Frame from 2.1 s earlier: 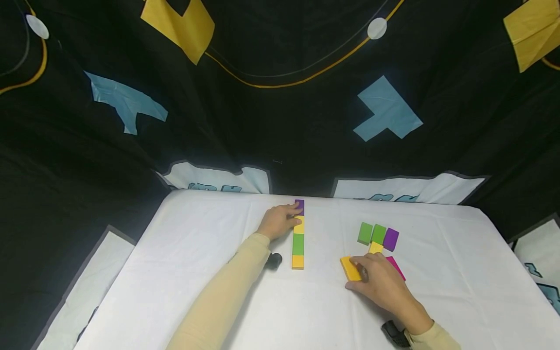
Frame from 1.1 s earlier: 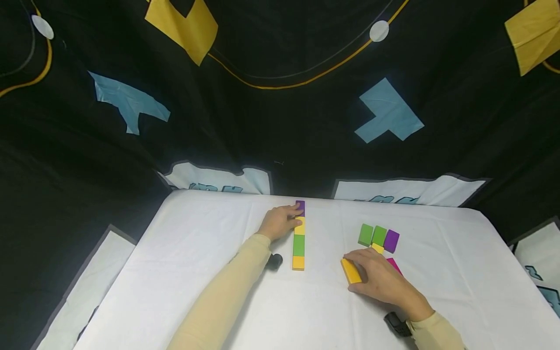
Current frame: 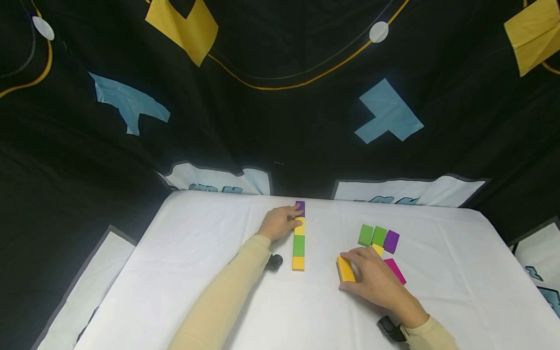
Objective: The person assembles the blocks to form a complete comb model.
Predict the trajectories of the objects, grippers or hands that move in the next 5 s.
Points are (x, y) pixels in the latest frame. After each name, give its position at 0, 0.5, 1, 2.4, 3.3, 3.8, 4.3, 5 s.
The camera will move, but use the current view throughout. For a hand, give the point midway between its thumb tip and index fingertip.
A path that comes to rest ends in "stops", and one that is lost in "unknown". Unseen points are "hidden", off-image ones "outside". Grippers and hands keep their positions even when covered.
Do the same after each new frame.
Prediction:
long orange block: (347, 269) (337, 272) (326, 275) (302, 288) (300, 291) (299, 291) (299, 285) (298, 283)
right hand: (333, 269) (324, 271) (314, 275) (291, 288) (293, 288) (296, 291) (294, 286) (294, 285)

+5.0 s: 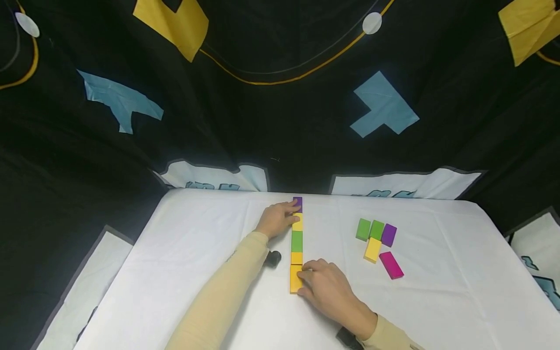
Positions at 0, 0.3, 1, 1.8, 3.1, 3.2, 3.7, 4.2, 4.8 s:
right hand: (292, 280) (292, 280) (311, 266) (353, 247) (368, 247) (366, 248) (362, 252) stops

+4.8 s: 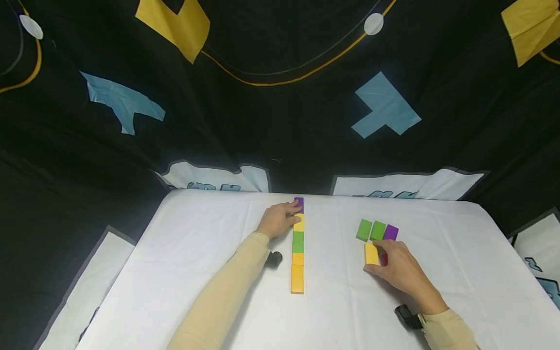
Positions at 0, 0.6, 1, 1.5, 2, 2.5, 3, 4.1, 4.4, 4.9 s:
yellow block: (371, 254) (371, 254) (369, 253) (357, 261) (343, 269) (331, 280) (316, 291) (298, 310) stops
right hand: (362, 255) (362, 255) (359, 254) (347, 260) (333, 270) (320, 279) (307, 290) (287, 308) stops

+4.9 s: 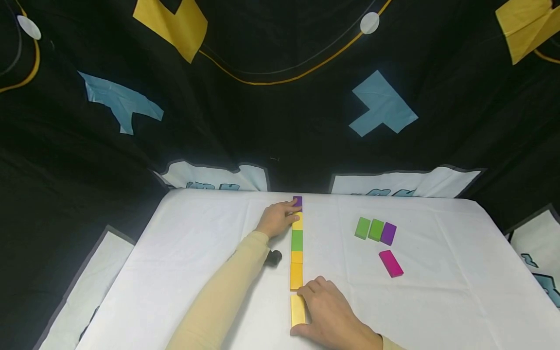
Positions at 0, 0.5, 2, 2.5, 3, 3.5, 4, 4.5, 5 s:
right hand: (287, 310) (290, 311) (291, 302) (318, 270) (345, 243) (353, 226) (353, 223) (353, 226) (348, 225)

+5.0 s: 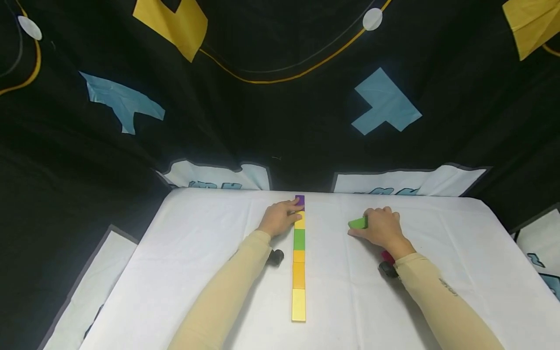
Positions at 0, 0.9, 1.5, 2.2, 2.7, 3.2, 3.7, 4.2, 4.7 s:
green block: (358, 224) (354, 220) (341, 212) (329, 207) (323, 205) (319, 201) (316, 199) stops
right hand: (351, 224) (347, 221) (335, 213) (322, 208) (317, 208) (311, 206) (309, 203) (317, 196) (314, 197)

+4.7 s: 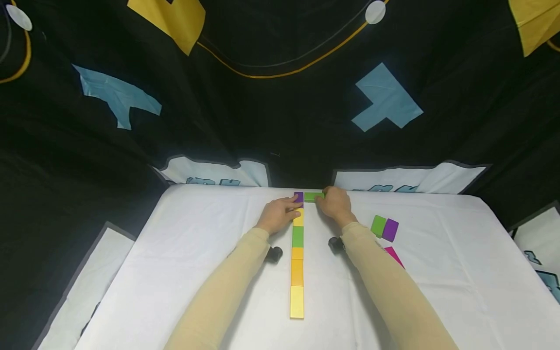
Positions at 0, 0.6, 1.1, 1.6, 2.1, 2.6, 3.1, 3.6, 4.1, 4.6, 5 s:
green block: (378, 226) (378, 226) (378, 226) (378, 226) (378, 226) (378, 226) (377, 227) (373, 225) (371, 223) (370, 223) (366, 220)
right hand: (313, 195) (312, 194) (317, 193) (339, 194) (360, 204) (371, 217) (373, 224) (367, 224) (365, 221) (364, 222) (359, 218)

